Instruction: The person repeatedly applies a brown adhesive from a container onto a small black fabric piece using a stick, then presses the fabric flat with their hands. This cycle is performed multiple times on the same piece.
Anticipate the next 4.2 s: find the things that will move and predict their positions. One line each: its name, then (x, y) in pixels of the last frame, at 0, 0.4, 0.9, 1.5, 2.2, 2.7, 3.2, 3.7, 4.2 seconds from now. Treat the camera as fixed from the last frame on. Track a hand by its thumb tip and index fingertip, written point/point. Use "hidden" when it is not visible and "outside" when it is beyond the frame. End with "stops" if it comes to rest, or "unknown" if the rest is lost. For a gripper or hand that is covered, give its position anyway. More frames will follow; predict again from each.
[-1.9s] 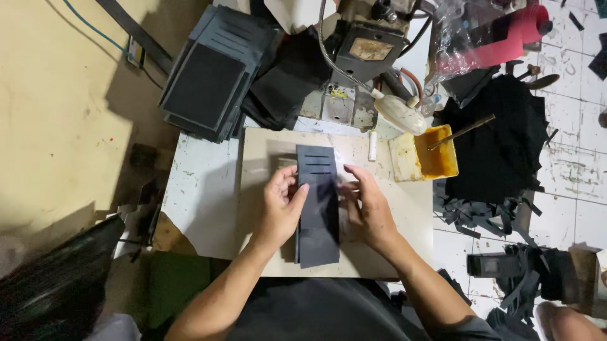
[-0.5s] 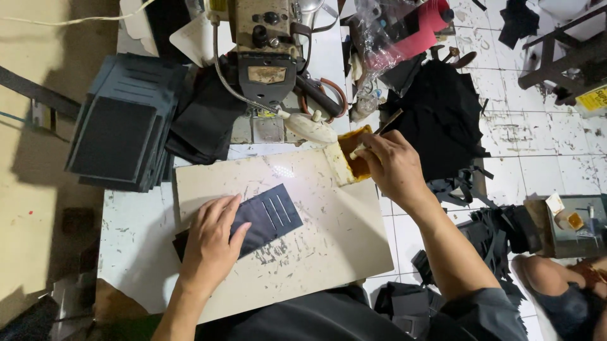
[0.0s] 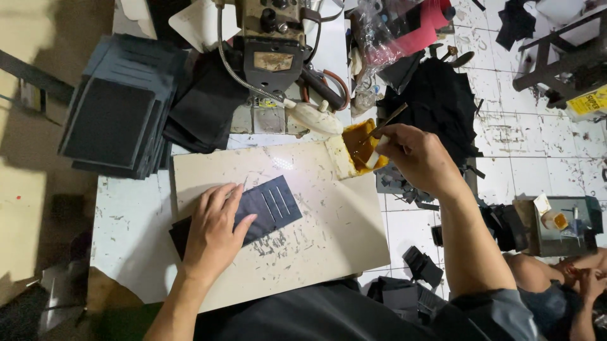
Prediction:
short white glue applicator stick: (377, 153) (290, 193) (264, 180) (263, 184) (275, 210) (274, 216) (276, 219) (273, 204) (274, 211)
right hand: (382, 149)/(380, 137) (293, 195)/(289, 184) (267, 178)/(263, 170) (269, 180)/(258, 172) (279, 209)/(272, 203) (280, 214)/(274, 210) (280, 218)/(275, 214) (279, 203)/(272, 198) (281, 208)/(272, 204)

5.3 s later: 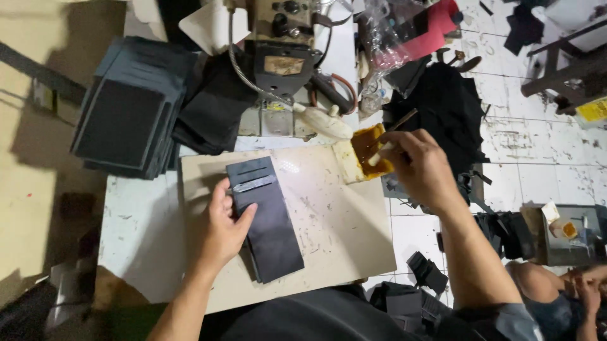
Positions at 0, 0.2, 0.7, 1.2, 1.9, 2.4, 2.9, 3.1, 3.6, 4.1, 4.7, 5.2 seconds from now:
short white glue applicator stick: (381, 153) (386, 170) (288, 178) (297, 204) (271, 201) (266, 196) (255, 194) (260, 214) (297, 217) (312, 150) stops
left hand: (253, 209)/(237, 181) (249, 207)/(221, 172) (293, 255)/(282, 223) (291, 254)/(281, 222) (231, 186)/(235, 166) (224, 193)/(226, 167) (221, 191)/(225, 165) (220, 191)/(223, 165) (219, 193)/(216, 168) (272, 279)/(275, 253) (274, 275)/(275, 259) (256, 244)/(255, 217)
right hand: (386, 153)/(385, 137) (391, 165)/(388, 160) (290, 181)/(286, 168) (311, 211)/(293, 191) (262, 202)/(258, 197) (260, 195)/(258, 190) (249, 197)/(252, 190) (253, 217)/(261, 212) (294, 220)/(288, 211) (310, 177)/(307, 151) (296, 260)/(287, 232) (281, 226)/(284, 224)

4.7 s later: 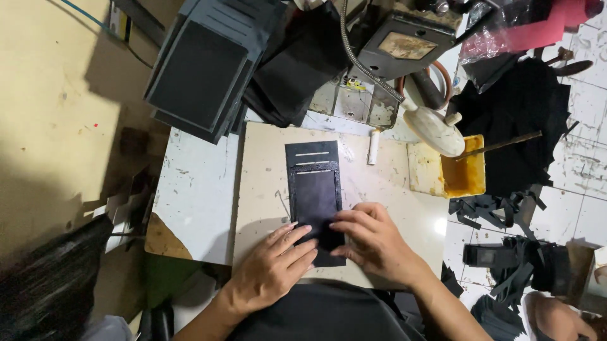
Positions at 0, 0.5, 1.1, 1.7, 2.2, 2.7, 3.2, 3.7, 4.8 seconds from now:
left hand: (310, 267)/(315, 250) (299, 231)/(307, 205) (301, 181)/(293, 194) (302, 180)/(290, 193) (301, 181)/(289, 193) (291, 184)/(281, 193) (311, 210)/(297, 179) (310, 207)/(298, 178) (271, 187)/(290, 179)
right hand: (335, 257)/(333, 227) (330, 220)/(331, 217) (327, 176)/(341, 182) (324, 172)/(342, 172) (325, 173)/(354, 145) (331, 172)/(355, 141) (333, 174)/(357, 141) (327, 170)/(364, 129) (286, 224)/(303, 176)

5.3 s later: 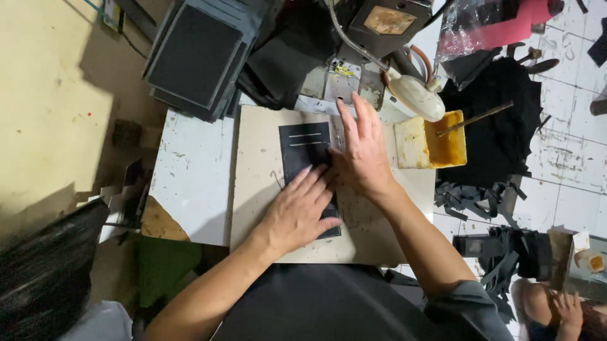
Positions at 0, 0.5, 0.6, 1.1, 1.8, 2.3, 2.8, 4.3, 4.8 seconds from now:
black slotted wallet panel with lining: (310, 181) (310, 181) (310, 181) (325, 194) (274, 173) (275, 175) (280, 180) stops
short white glue applicator stick: (366, 128) (366, 128) (366, 128) (366, 128) (366, 128) (367, 123) (461, 147) (344, 163) (319, 152)
left hand: (344, 224)/(332, 186) (292, 218)/(293, 199) (283, 208)/(277, 181) (303, 181)/(277, 152) (292, 161)/(306, 135) (319, 216)/(301, 159) (279, 179)/(274, 143) (301, 175)/(288, 151) (299, 177)/(289, 153)
right hand: (329, 149)/(338, 101) (292, 156)/(300, 122) (304, 153)/(313, 115) (399, 164)/(377, 122) (363, 156)/(372, 134) (354, 142)/(357, 128) (470, 149)/(476, 137) (344, 162)/(345, 152) (321, 150)/(317, 141)

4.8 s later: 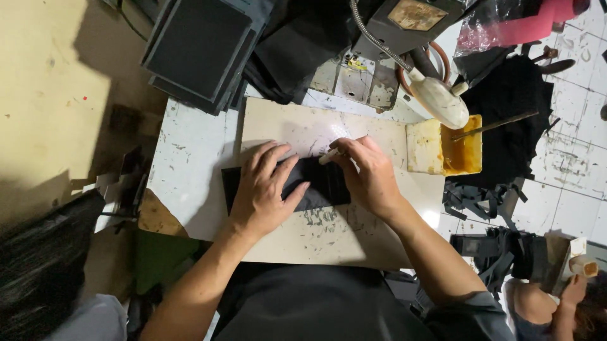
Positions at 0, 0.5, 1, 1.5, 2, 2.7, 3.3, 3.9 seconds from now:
short white glue applicator stick: (331, 156) (336, 194) (333, 199) (331, 168) (338, 172) (332, 203) (334, 190) (336, 203)
right hand: (334, 154)/(330, 145) (340, 189)/(336, 182) (340, 195)/(333, 187) (333, 166)/(332, 156) (343, 171)/(337, 161) (338, 199)/(333, 196) (339, 191)/(332, 186) (339, 203)/(335, 197)

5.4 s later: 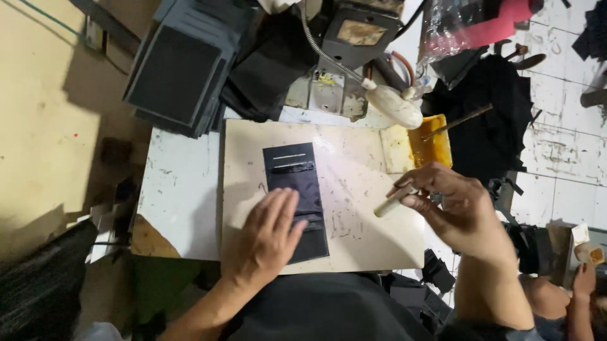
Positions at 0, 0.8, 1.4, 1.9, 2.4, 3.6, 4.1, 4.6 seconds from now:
short white glue applicator stick: (393, 202) (318, 176) (347, 195) (272, 180) (274, 208) (357, 134) (357, 134) hidden
black fabric lining sheet: (268, 76) (268, 76) (268, 76) (268, 76) (268, 76) (283, 61) (286, 87) (284, 104)
left hand: (304, 224)/(293, 192) (311, 243)/(306, 213) (307, 252)/(303, 227) (306, 257)/(302, 233) (298, 260)/(301, 241) (279, 81)/(275, 66) (290, 127)/(290, 113) (256, 72)/(264, 68)
right hand: (403, 205)/(402, 197) (325, 176)/(322, 163) (352, 200)/(355, 185) (281, 182)/(276, 171) (286, 211)/(279, 199) (351, 183)/(346, 191) (303, 121)/(295, 122) (302, 86)/(300, 94)

